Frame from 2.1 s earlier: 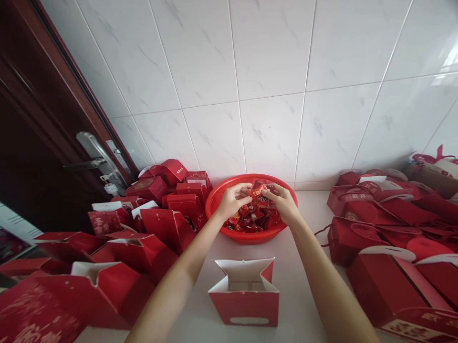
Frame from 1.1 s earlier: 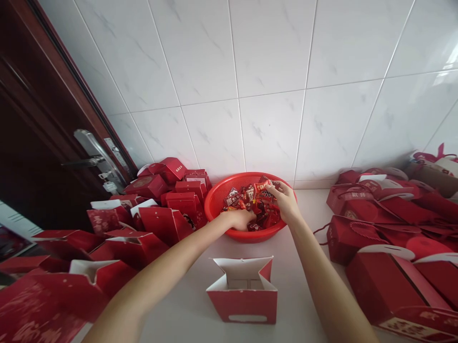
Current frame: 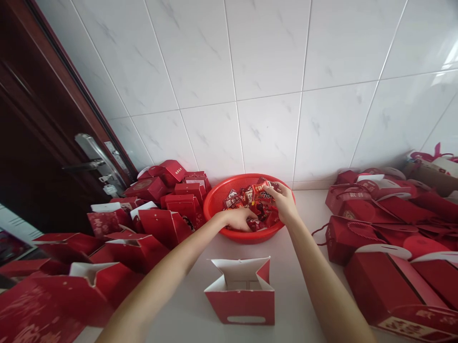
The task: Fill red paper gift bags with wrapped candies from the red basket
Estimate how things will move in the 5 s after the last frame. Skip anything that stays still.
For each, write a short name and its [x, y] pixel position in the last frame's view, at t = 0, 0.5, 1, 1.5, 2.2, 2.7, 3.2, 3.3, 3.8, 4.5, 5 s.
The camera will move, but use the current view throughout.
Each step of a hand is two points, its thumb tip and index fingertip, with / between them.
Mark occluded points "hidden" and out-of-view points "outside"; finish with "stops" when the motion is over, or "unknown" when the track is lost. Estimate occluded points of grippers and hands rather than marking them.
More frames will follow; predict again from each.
left hand: [246, 232]/[255, 230] [250, 203]/[248, 198] [248, 200]/[244, 197] [248, 191]/[249, 201] [246, 235]/[248, 232] [241, 235]/[244, 234] [242, 236]/[246, 235] [242, 235]/[247, 234] [252, 217]/[258, 208] [258, 204]/[257, 203] [247, 196]/[252, 189]

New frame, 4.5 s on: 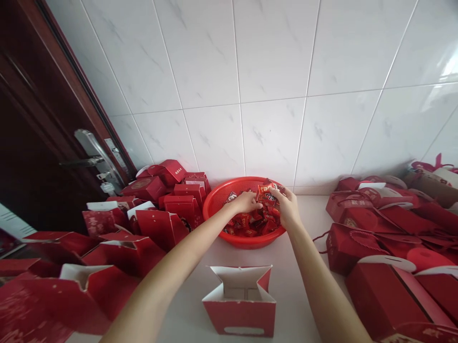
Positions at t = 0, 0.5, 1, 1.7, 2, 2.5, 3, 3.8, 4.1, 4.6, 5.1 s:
left hand: [258, 208]/[257, 207] [247, 200]/[252, 193] [247, 191]/[252, 191] [243, 217]/[254, 211] [249, 220]/[247, 214] [244, 202]/[250, 199] [251, 191]/[252, 187] [237, 203]/[241, 203] [241, 208]/[242, 206] [240, 207]/[248, 203] [233, 195]/[238, 185]

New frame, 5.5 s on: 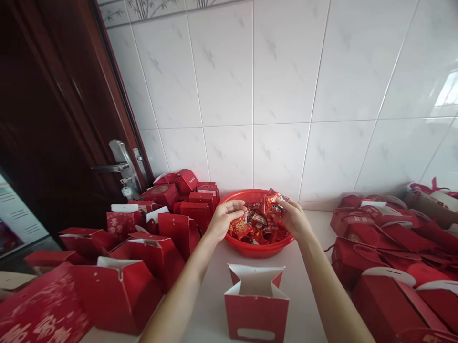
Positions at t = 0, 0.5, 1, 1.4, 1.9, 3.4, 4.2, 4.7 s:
red paper gift bag with window: [256, 307] [256, 307] [256, 307] [256, 307] [256, 307] [270, 275] stops
bunch of red and brown wrapped candies: [274, 203] [260, 223] [273, 213] [271, 216] [270, 260] [285, 234] [293, 241] [293, 255]
red candy packet with gold print: [240, 225] [238, 218] [244, 222] [246, 225] [205, 281] [238, 271] [239, 263] [236, 266]
left hand: [247, 212]/[245, 204] [242, 201]/[234, 199] [253, 208]/[254, 205] [249, 217]/[258, 213] [239, 278]/[243, 281] [265, 256]/[265, 253] [264, 237]/[264, 248] [260, 252]/[269, 246]
right hand: [276, 197]/[276, 199] [260, 219]/[259, 218] [274, 211]/[271, 204] [271, 217]/[273, 213] [262, 258]/[262, 249] [276, 230]/[280, 232] [278, 230]/[287, 235] [270, 246]/[272, 249]

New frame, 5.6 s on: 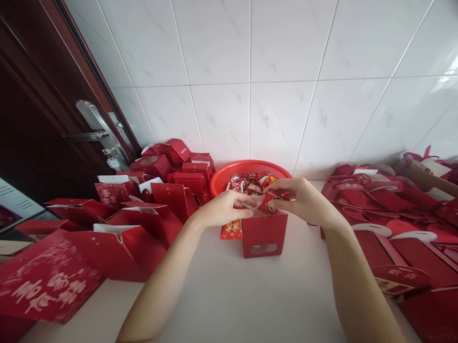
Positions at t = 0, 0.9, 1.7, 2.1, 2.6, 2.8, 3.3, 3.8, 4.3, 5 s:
red candy packet with gold print: [232, 228] [241, 223] [260, 193] [261, 193] [263, 187] [263, 187] [261, 185] [259, 187] [257, 195] [255, 202]
left hand: [256, 214]/[263, 209] [262, 197]/[263, 204] [260, 188]/[264, 195] [263, 193]/[267, 196] [263, 189]/[267, 182] [261, 187]/[266, 189] [257, 181]/[261, 184] [255, 181]/[257, 196] [259, 184]/[260, 198] [259, 188]/[253, 204]
right hand: [271, 202]/[265, 199] [255, 210]/[260, 219] [263, 186]/[270, 191] [263, 187]/[268, 191] [268, 185]/[268, 188] [270, 183]/[271, 189] [266, 184]/[274, 191] [265, 185]/[266, 190] [263, 188]/[265, 194] [259, 191]/[264, 200]

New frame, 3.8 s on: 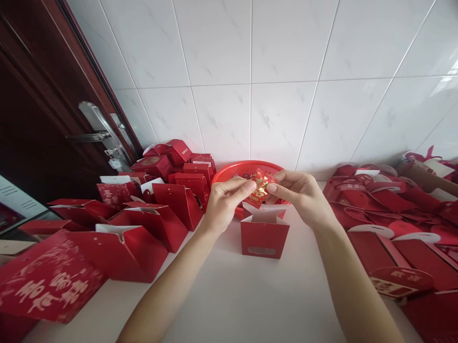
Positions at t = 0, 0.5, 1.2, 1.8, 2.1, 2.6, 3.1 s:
red candy packet with gold print: [260, 188] [258, 196] [256, 202] [265, 192] [265, 192] [268, 189] [271, 189]
left hand: [257, 182]/[259, 197] [260, 184]/[261, 199] [260, 188]/[255, 205] [266, 191]/[268, 199] [265, 191]/[264, 205] [264, 192]/[265, 204] [261, 192]/[265, 191]
right hand: [266, 186]/[267, 191] [264, 189]/[267, 194] [261, 192]/[265, 200] [269, 180]/[269, 188] [265, 185]/[266, 191] [271, 178]/[274, 188] [275, 177]/[275, 185]

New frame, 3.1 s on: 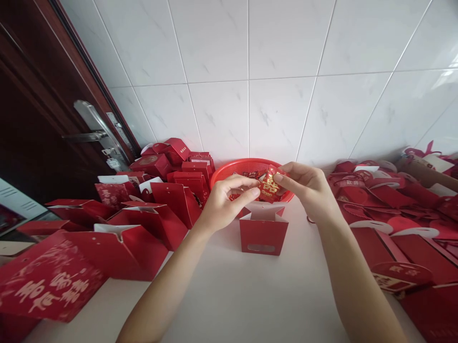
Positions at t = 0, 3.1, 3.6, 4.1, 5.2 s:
red paper gift bag with window: [263, 232] [264, 228] [264, 228] [260, 226] [258, 216]
left hand: [259, 189]/[263, 189] [251, 212]/[262, 205] [256, 211]/[262, 204] [252, 208]/[262, 200] [251, 186]/[254, 182]

